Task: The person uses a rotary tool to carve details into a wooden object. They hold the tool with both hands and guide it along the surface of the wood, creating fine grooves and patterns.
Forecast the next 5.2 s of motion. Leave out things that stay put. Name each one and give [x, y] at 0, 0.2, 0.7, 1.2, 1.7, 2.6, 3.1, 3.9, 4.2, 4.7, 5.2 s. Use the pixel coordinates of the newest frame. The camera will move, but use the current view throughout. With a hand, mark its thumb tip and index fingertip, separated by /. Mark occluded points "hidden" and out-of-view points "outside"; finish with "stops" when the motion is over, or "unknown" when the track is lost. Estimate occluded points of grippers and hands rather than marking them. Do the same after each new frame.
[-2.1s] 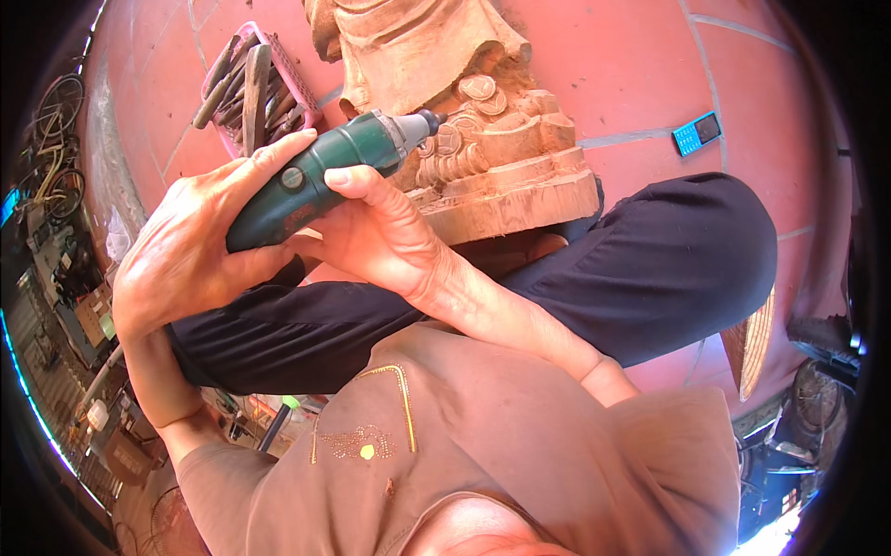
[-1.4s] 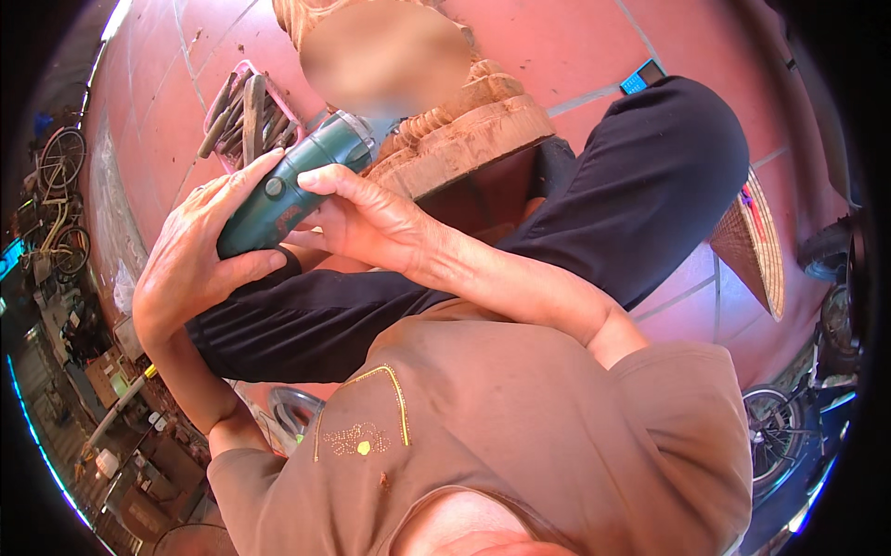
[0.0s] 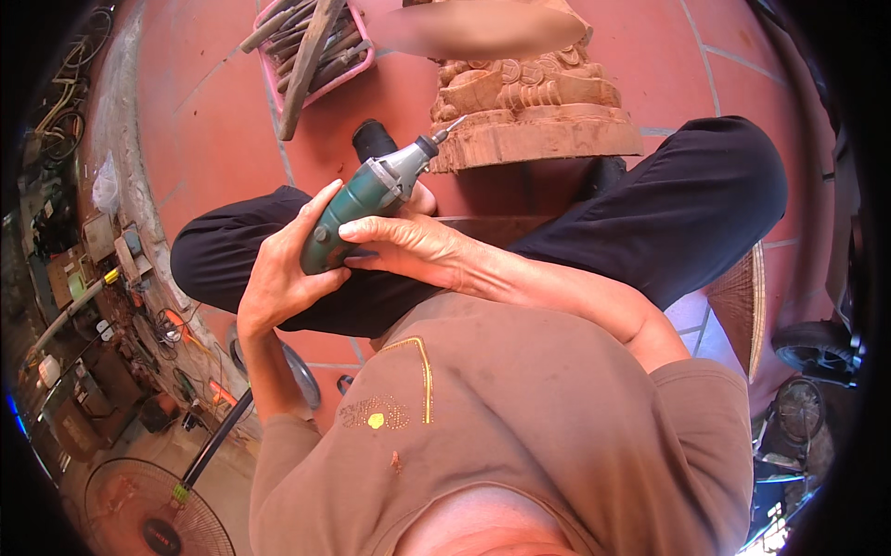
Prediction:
green rotary tool: [369, 196] [367, 205] [377, 212] [384, 212] [385, 211] [384, 207] stops
left hand: [340, 278]/[336, 183] [337, 280]/[339, 187] [339, 287]/[358, 191] [341, 280]/[364, 194] [343, 275]/[370, 186] [338, 269]/[368, 183] stops
right hand: [345, 230]/[325, 210] [347, 235]/[333, 223] [363, 237]/[342, 221] [373, 233]/[348, 221] [372, 231]/[351, 218] [372, 227]/[350, 213] stops

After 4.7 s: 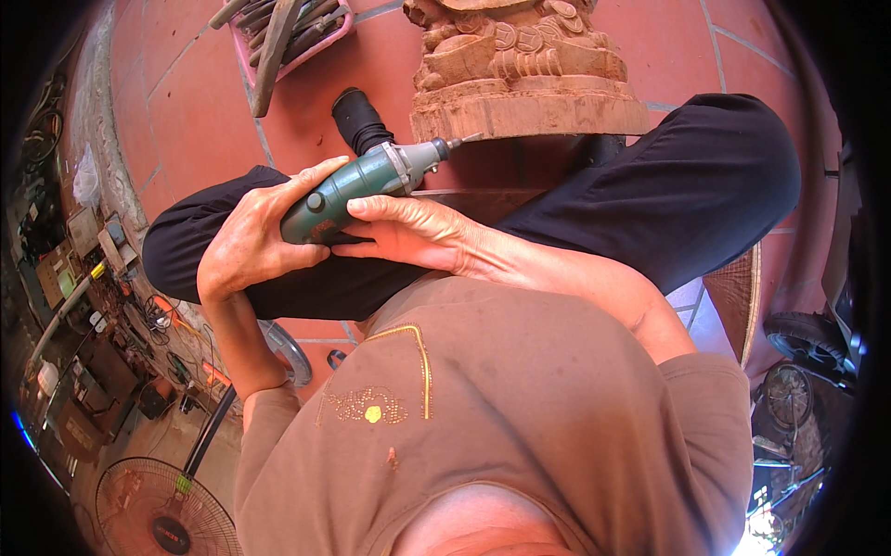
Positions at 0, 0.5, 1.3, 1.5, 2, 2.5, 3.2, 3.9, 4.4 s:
green rotary tool: [362, 183] [362, 182] [361, 179] [361, 182] [361, 180] [361, 176] [360, 172] [357, 164] [360, 173]
left hand: [319, 257]/[343, 160] [316, 256]/[341, 160] [314, 250]/[341, 153] [318, 257]/[344, 160] [314, 250]/[342, 155] [314, 245]/[341, 147] [313, 243]/[340, 145] [315, 233]/[337, 135] [313, 244]/[340, 146]

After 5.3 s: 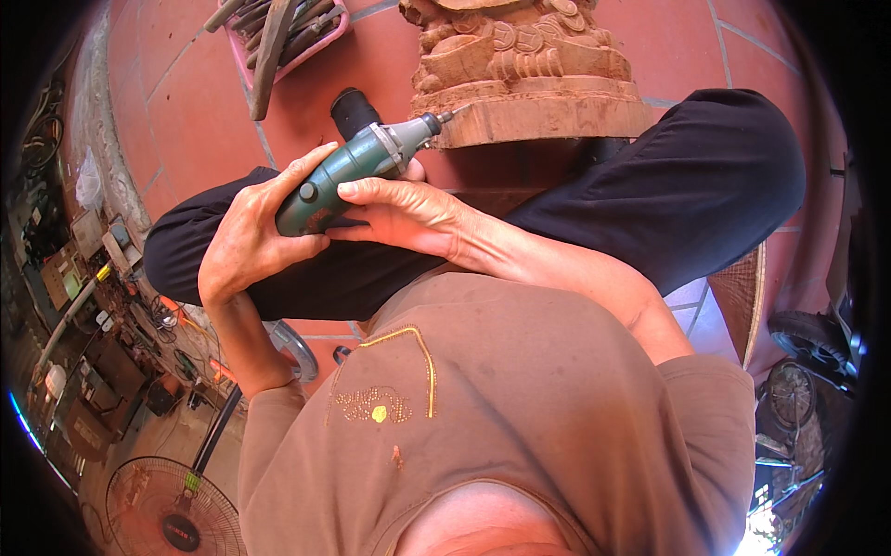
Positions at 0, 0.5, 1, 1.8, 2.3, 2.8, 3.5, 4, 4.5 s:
left hand: [317, 241]/[334, 141] [316, 251]/[336, 152] [315, 257]/[339, 159] [314, 255]/[338, 157] [315, 251]/[336, 154] [317, 244]/[335, 145] [320, 238]/[329, 140] [320, 240]/[333, 143] [317, 253]/[332, 156]
right hand: [339, 192]/[321, 165] [341, 205]/[321, 181] [344, 215]/[322, 193] [341, 211]/[321, 190] [340, 205]/[321, 184] [339, 199]/[322, 169] [336, 188]/[324, 158] [337, 193]/[323, 160] [340, 203]/[324, 169]

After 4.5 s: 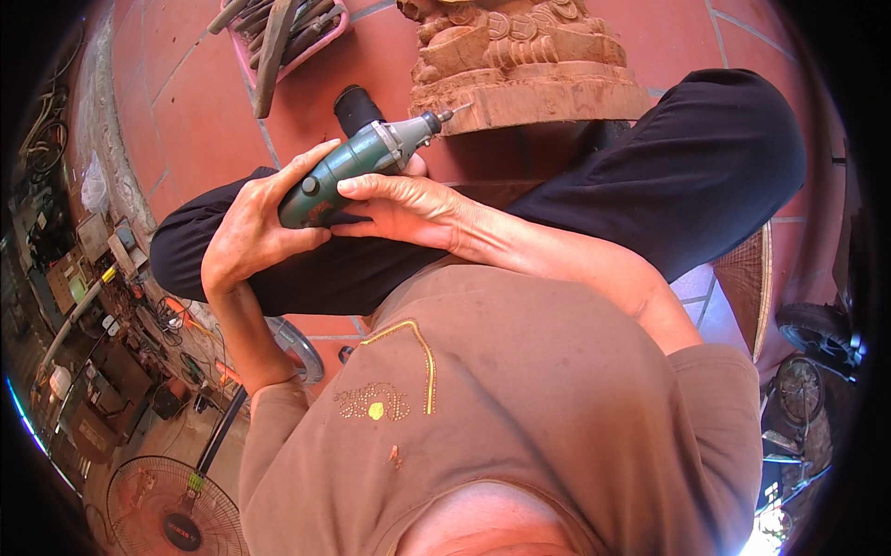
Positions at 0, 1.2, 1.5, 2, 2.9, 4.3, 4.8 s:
green rotary tool: [356, 164] [360, 185] [359, 177] [358, 168] [354, 158] [361, 172] [362, 176]
right hand: [341, 191]/[325, 161] [343, 211]/[325, 192] [342, 205]/[324, 187] [340, 195]/[323, 174] [337, 185]/[325, 156] [344, 199]/[326, 175] [346, 201]/[328, 179]

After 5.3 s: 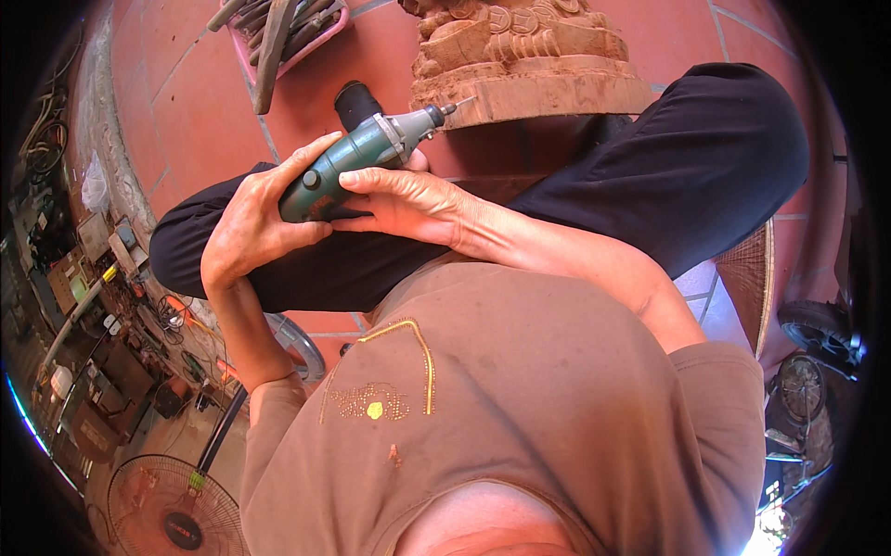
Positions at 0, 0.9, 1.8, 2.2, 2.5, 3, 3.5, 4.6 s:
right hand: [341, 184]/[326, 156] [342, 186]/[326, 159] [343, 192]/[325, 167] [345, 198]/[326, 179] [343, 195]/[325, 172] [338, 181]/[327, 151] [340, 186]/[325, 155] [339, 182]/[322, 159]

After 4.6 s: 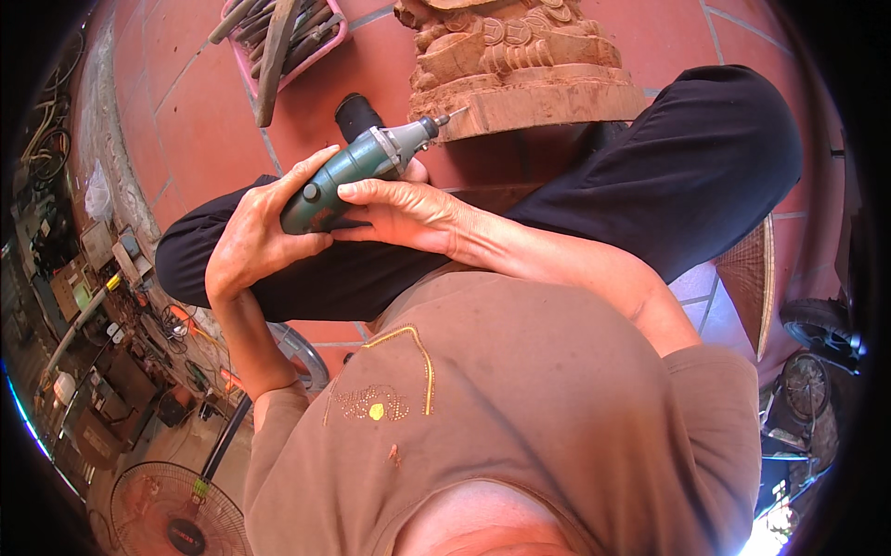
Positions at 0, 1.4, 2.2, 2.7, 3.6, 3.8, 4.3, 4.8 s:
left hand: [322, 245]/[333, 148] [321, 244]/[335, 147] [318, 260]/[338, 167] [319, 248]/[335, 152] stops
right hand: [341, 194]/[324, 172] [341, 199]/[325, 175] [345, 210]/[325, 193] [339, 202]/[322, 183] [341, 193]/[326, 164] [341, 197]/[326, 166] [345, 193]/[326, 172] [345, 197]/[325, 181]

